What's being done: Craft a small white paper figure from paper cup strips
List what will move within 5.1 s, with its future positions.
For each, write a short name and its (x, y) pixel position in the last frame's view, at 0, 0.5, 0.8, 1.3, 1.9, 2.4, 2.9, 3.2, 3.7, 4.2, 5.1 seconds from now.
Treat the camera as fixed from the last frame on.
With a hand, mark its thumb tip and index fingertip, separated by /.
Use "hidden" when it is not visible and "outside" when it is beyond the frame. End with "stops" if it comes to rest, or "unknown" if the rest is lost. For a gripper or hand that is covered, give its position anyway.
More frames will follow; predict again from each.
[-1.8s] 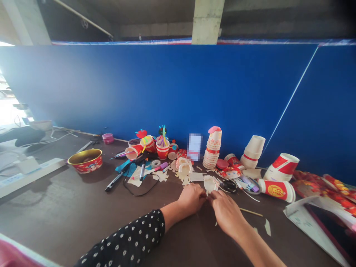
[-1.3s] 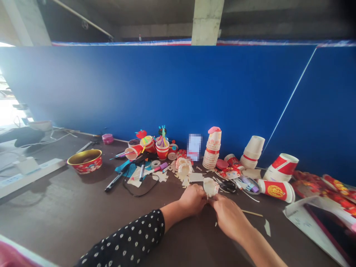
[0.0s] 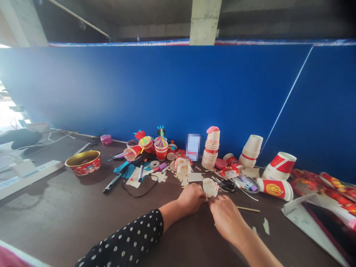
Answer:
thin wooden skewer: (233, 206) (231, 205) (230, 204) (230, 203) (231, 202) (233, 203) (234, 204) (234, 204) (233, 203) (232, 202) (244, 204)
right hand: (217, 209)/(209, 206) (223, 208)/(214, 212) (222, 208)/(213, 210) (223, 210)/(213, 209) (224, 211)/(211, 206) (223, 208)/(215, 207) (225, 206)/(217, 208) (224, 208)/(215, 207) (226, 208)/(218, 206) (227, 206)/(219, 204) (236, 198)/(230, 200)

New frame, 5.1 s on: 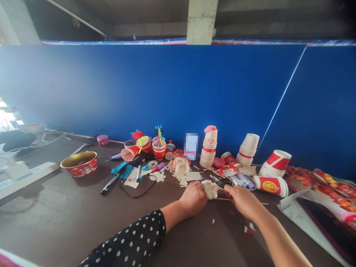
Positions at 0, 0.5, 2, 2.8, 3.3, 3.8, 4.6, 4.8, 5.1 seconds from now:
thin wooden skewer: (241, 201) (249, 201) stops
left hand: (207, 197)/(202, 200) (205, 197)/(204, 199) (206, 197)/(205, 199) (208, 196)/(206, 199) (210, 200)/(208, 201) (208, 199)/(209, 202) (215, 200)/(212, 202) stops
right hand: (234, 196)/(228, 198) (212, 196)/(210, 200) (214, 196)/(213, 203) (214, 195)/(213, 200) (217, 197)/(214, 201) (216, 197)/(209, 193) (218, 197)/(215, 200) (218, 196)/(217, 202) (218, 195)/(219, 202)

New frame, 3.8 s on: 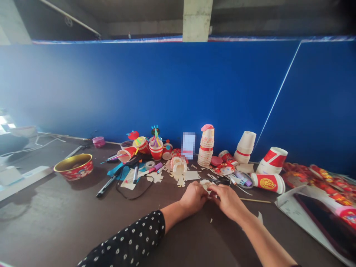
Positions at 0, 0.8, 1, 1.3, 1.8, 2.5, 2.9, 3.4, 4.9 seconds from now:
right hand: (214, 196)/(207, 192) (215, 196)/(213, 199) (215, 195)/(215, 201) (215, 194)/(216, 201) (216, 195)/(211, 199) stops

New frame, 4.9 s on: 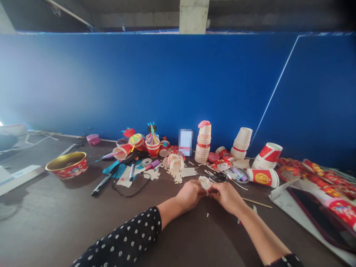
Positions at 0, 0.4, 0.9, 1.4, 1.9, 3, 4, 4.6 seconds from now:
right hand: (211, 194)/(208, 196) (213, 195)/(207, 196) (213, 194)/(210, 196) (212, 191)/(207, 193) (213, 192)/(210, 194) (215, 198)/(214, 204) (224, 205)/(223, 214) (224, 204)/(223, 210)

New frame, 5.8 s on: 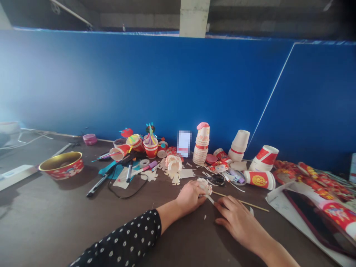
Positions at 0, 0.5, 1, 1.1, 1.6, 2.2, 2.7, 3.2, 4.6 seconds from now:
right hand: (217, 219)/(213, 208) (213, 220)/(211, 206) (212, 232)/(209, 204) (212, 232)/(209, 204) (216, 228)/(212, 205) (215, 227)/(211, 205) (217, 203)/(215, 209) stops

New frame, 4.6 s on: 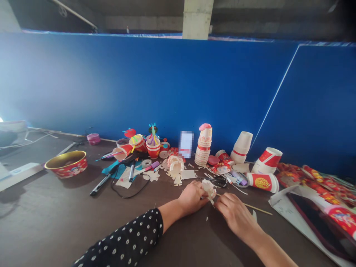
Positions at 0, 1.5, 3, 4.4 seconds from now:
right hand: (219, 205)/(217, 211) (215, 201)/(214, 206) (215, 199)/(212, 204) (216, 197)/(212, 202)

